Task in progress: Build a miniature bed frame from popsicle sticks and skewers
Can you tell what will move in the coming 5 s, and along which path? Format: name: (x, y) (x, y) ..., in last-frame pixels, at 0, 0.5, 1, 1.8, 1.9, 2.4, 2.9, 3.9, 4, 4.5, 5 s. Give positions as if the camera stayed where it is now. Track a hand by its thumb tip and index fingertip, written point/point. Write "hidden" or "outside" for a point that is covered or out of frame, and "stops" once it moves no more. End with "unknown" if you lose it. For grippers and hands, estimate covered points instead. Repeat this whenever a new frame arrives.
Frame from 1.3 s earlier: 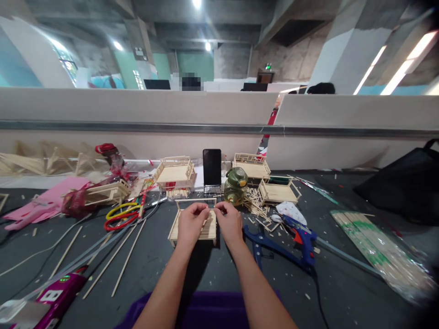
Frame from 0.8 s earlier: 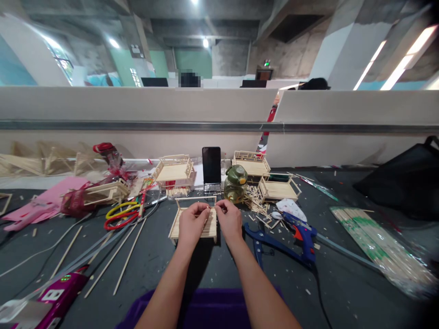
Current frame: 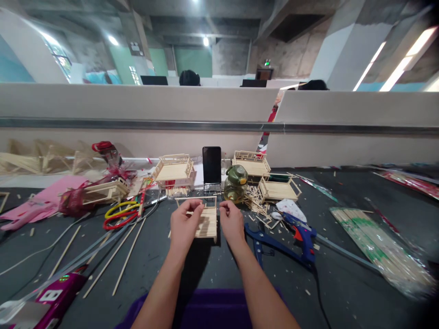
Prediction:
short cut skewer piece: (217, 207) hidden hidden (216, 222) (220, 226) (230, 233) hidden hidden hidden hidden hidden
left hand: (203, 205)/(202, 204) (165, 198)/(163, 195) (150, 201)/(151, 197) (213, 215)/(212, 218) (217, 219)/(217, 220) (228, 229)/(230, 230) (241, 263)/(252, 253) (236, 261)/(245, 258) (235, 260)/(244, 256) (232, 258)/(241, 254) (232, 258)/(240, 254)
right hand: (224, 209)/(219, 206) (215, 216)/(210, 208) (200, 208)/(199, 211) (217, 224)/(219, 224) (218, 229)/(221, 230) (228, 233)/(229, 236) (269, 204)/(263, 206) (258, 196)/(258, 195) (254, 190)/(256, 188) stops

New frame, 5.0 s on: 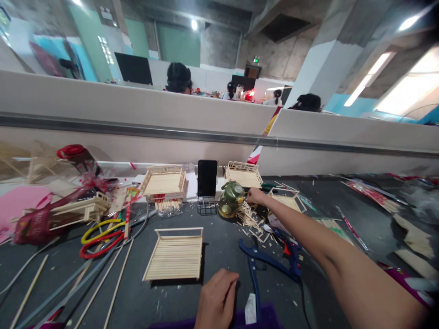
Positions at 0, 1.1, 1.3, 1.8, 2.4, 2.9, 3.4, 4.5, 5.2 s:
short cut skewer piece: hidden hidden hidden (222, 265) (231, 279) (229, 276) hidden (234, 287) (233, 281)
short cut skewer piece: hidden hidden (248, 207) (223, 260) (232, 274) (229, 271) (229, 283) hidden hidden
left hand: (233, 284)/(241, 280) (232, 283)/(239, 279) (234, 278)/(239, 277) (228, 269)/(231, 275) (235, 283)/(239, 281) (234, 281)/(237, 283) (240, 294)/(232, 268) (238, 291)/(239, 288) (239, 289)/(234, 281)
right hand: (245, 201)/(246, 197) (244, 199)/(245, 198) (249, 212)/(247, 210) (223, 263)/(218, 261) (230, 266)/(228, 268) (229, 268)/(228, 269) (230, 286)/(229, 291) unknown

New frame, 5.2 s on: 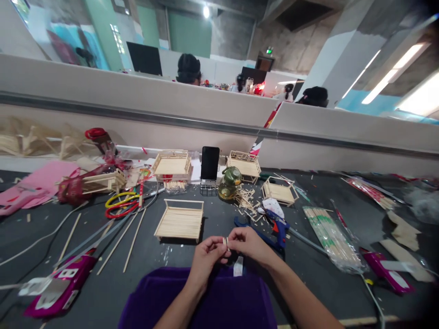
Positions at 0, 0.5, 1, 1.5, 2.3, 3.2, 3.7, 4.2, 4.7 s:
short cut skewer piece: (224, 241) (222, 243) (224, 236) (222, 236) hidden (183, 232) (200, 219) (202, 216) (201, 210)
short cut skewer piece: (227, 243) (223, 246) (228, 236) (223, 235) hidden hidden hidden hidden hidden
left hand: (228, 245)/(226, 242) (228, 247)/(221, 239) (224, 241)/(224, 242) (226, 238)/(227, 245) (201, 245)/(203, 238) (190, 231)/(193, 225) (199, 221)/(204, 221) (199, 219)/(202, 218) (197, 213)/(201, 212)
right hand: (226, 245)/(229, 246) (223, 240)/(222, 243) (227, 227)/(227, 231) (223, 231)/(221, 232) (219, 222)/(216, 225) (214, 227)/(213, 230) (204, 220)/(200, 220) (207, 214)/(205, 215) (206, 209)/(202, 211)

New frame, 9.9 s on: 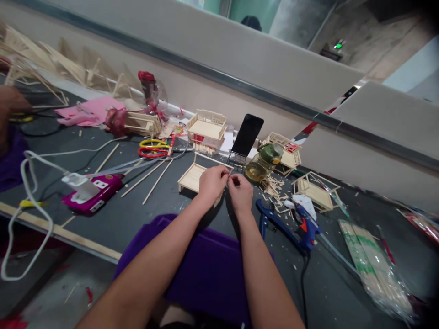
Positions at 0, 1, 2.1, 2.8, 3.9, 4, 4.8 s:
miniature slatted wooden bed frame: (202, 178) (202, 178) (202, 178) (202, 178) (202, 178) (202, 178) (198, 164)
left hand: (226, 176)/(230, 176) (226, 176)/(229, 177) (225, 176)/(228, 176) (215, 161)/(218, 160) (227, 182)/(226, 174) (228, 191)/(227, 178) (202, 187)/(217, 178)
right hand: (231, 179)/(228, 180) (231, 180)/(228, 180) (233, 181)/(228, 179) (232, 177)/(230, 179) (241, 181)/(235, 171) (237, 182)/(232, 170) (224, 184)/(222, 183)

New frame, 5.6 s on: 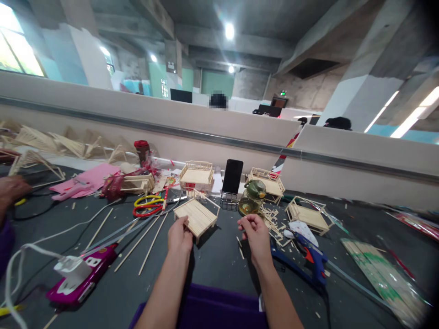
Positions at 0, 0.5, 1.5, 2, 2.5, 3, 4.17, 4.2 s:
miniature slatted wooden bed frame: (197, 215) (217, 218) (221, 214) stops
short cut skewer piece: hidden (246, 218) (254, 219) (242, 223) (221, 218) (219, 217) (229, 222) (229, 222)
short cut skewer piece: (239, 241) (239, 241) (239, 241) (239, 241) (239, 241) (238, 236) (234, 221) (234, 221)
short cut skewer piece: (241, 253) (241, 253) (241, 253) (241, 253) (241, 253) hidden (234, 224) (234, 224)
left hand: (189, 216)/(188, 211) (214, 221)/(213, 213) (203, 210)/(207, 208) (243, 232)/(243, 225) (224, 215)/(221, 212) (223, 214)/(218, 213) (230, 220)/(229, 216) (230, 220)/(229, 216)
right hand: (241, 217)/(244, 219) (247, 218)/(249, 218) (257, 215)/(256, 214) (247, 223)/(243, 224) (244, 240)/(244, 243) (242, 242)/(239, 243) (236, 224)/(233, 221) (235, 224)/(232, 222)

